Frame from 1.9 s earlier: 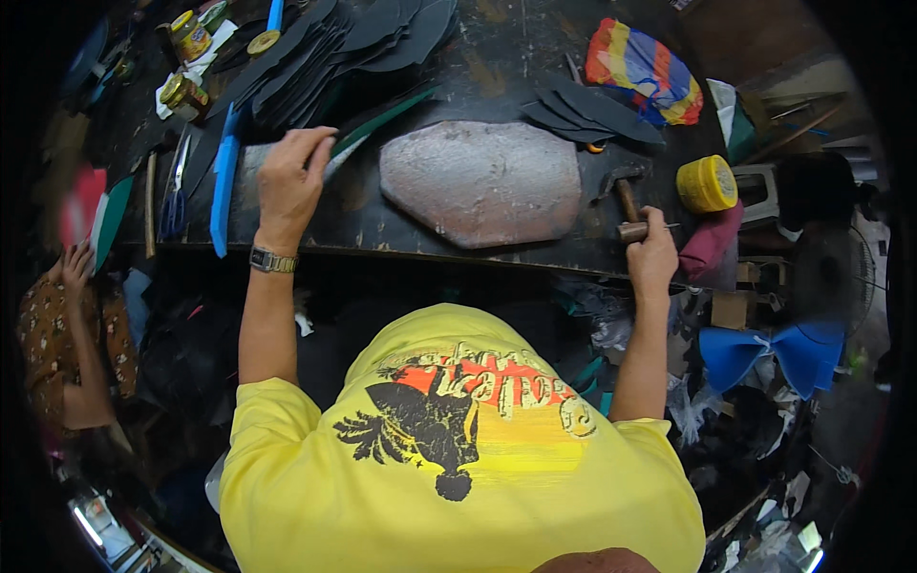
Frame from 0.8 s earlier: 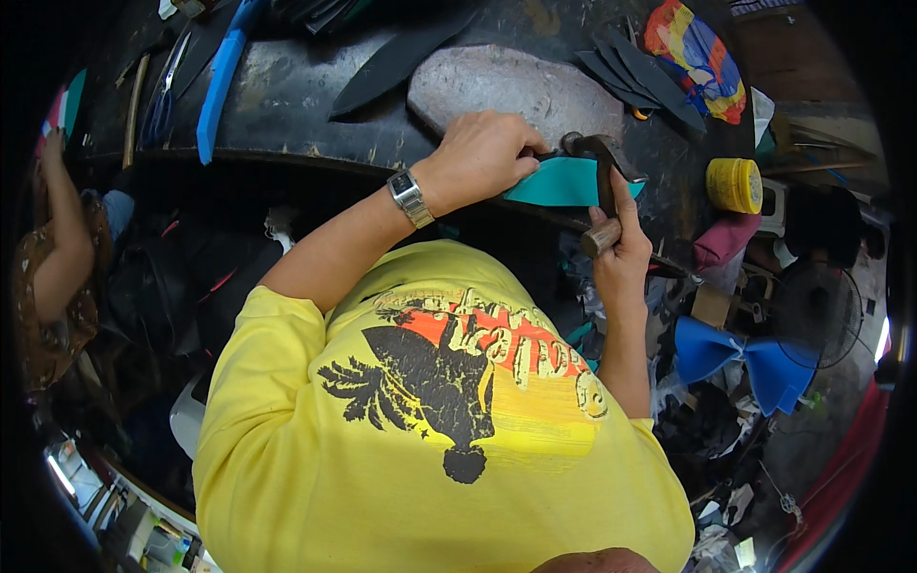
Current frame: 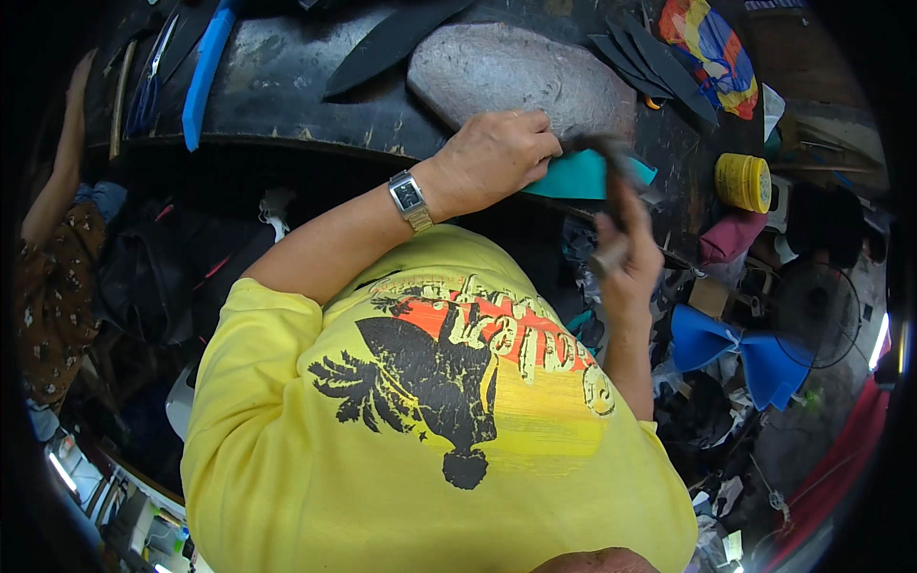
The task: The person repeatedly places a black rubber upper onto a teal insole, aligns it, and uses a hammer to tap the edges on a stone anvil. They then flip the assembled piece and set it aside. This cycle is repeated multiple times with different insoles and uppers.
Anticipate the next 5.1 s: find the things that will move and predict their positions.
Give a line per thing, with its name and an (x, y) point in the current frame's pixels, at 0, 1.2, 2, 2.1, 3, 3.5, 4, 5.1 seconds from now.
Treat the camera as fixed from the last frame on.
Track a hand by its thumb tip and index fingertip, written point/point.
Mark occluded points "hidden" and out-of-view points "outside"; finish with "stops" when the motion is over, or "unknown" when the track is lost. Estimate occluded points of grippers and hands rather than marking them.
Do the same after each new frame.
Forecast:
claw hammer with wooden handle: (615, 193) (649, 201) (594, 182) (596, 180) (631, 176) (657, 180) (603, 166) (604, 173)
black and teal leaf-shaped shoe piece: (573, 175) (564, 177) (564, 173) (563, 171) (561, 163) (571, 157) (564, 156) (560, 160)
left hand: (543, 164)/(552, 150) (531, 161)/(538, 151) (535, 149)/(537, 141) (535, 149)/(536, 141) (524, 158)/(525, 146) (534, 145)/(534, 135) (519, 149)/(519, 137) (512, 172)/(522, 152)
right hand: (597, 219)/(619, 177) (606, 230)/(638, 189) (591, 212)/(613, 175) (590, 213)/(613, 175) (601, 208)/(632, 168) (614, 205)/(648, 166) (595, 202)/(615, 162) (592, 208)/(613, 166)

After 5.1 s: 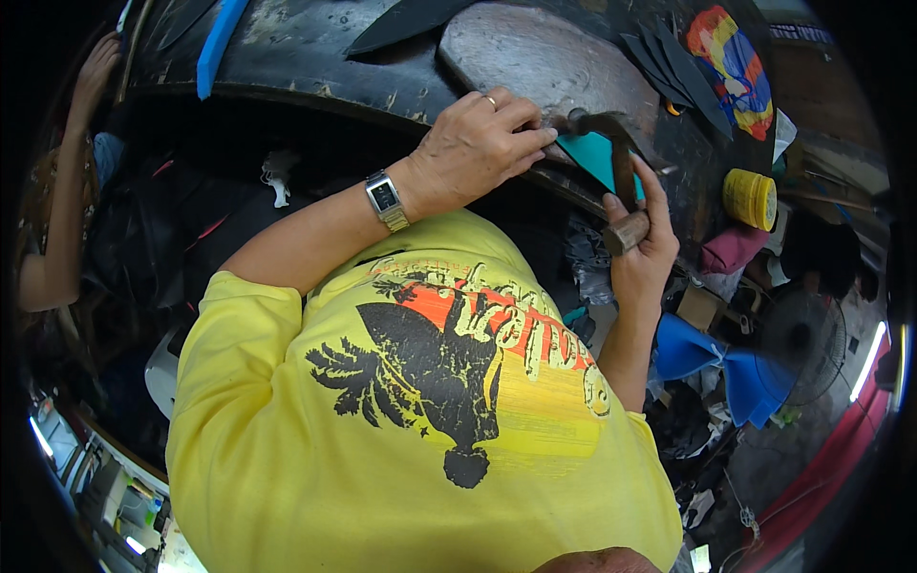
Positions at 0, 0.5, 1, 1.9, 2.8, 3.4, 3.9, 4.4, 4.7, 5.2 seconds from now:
claw hammer with wooden handle: (622, 169) (623, 171) (761, 249) (654, 192) (697, 177) (687, 196) (679, 174) (641, 143) stops
black and teal leaf-shaped shoe piece: (580, 150) (581, 155) (641, 104) (613, 85) (608, 90) (610, 91) (616, 92) (626, 86) (619, 80) outside
left hand: (530, 156)/(544, 138) (542, 168)/(553, 150) (623, 115)/(625, 93) (584, 91)/(583, 67) (583, 92)/(589, 67) (583, 93)/(590, 68) (582, 96)/(581, 76) (584, 83)/(583, 66) (582, 63)/(585, 45) outside
right hand: (606, 202)/(632, 163) (605, 199)/(634, 160) (713, 246)/(762, 234) (612, 224)/(648, 185) (656, 200)/(702, 169) (670, 208)/(696, 187) (667, 148)/(684, 134) (627, 114)/(639, 104) stops

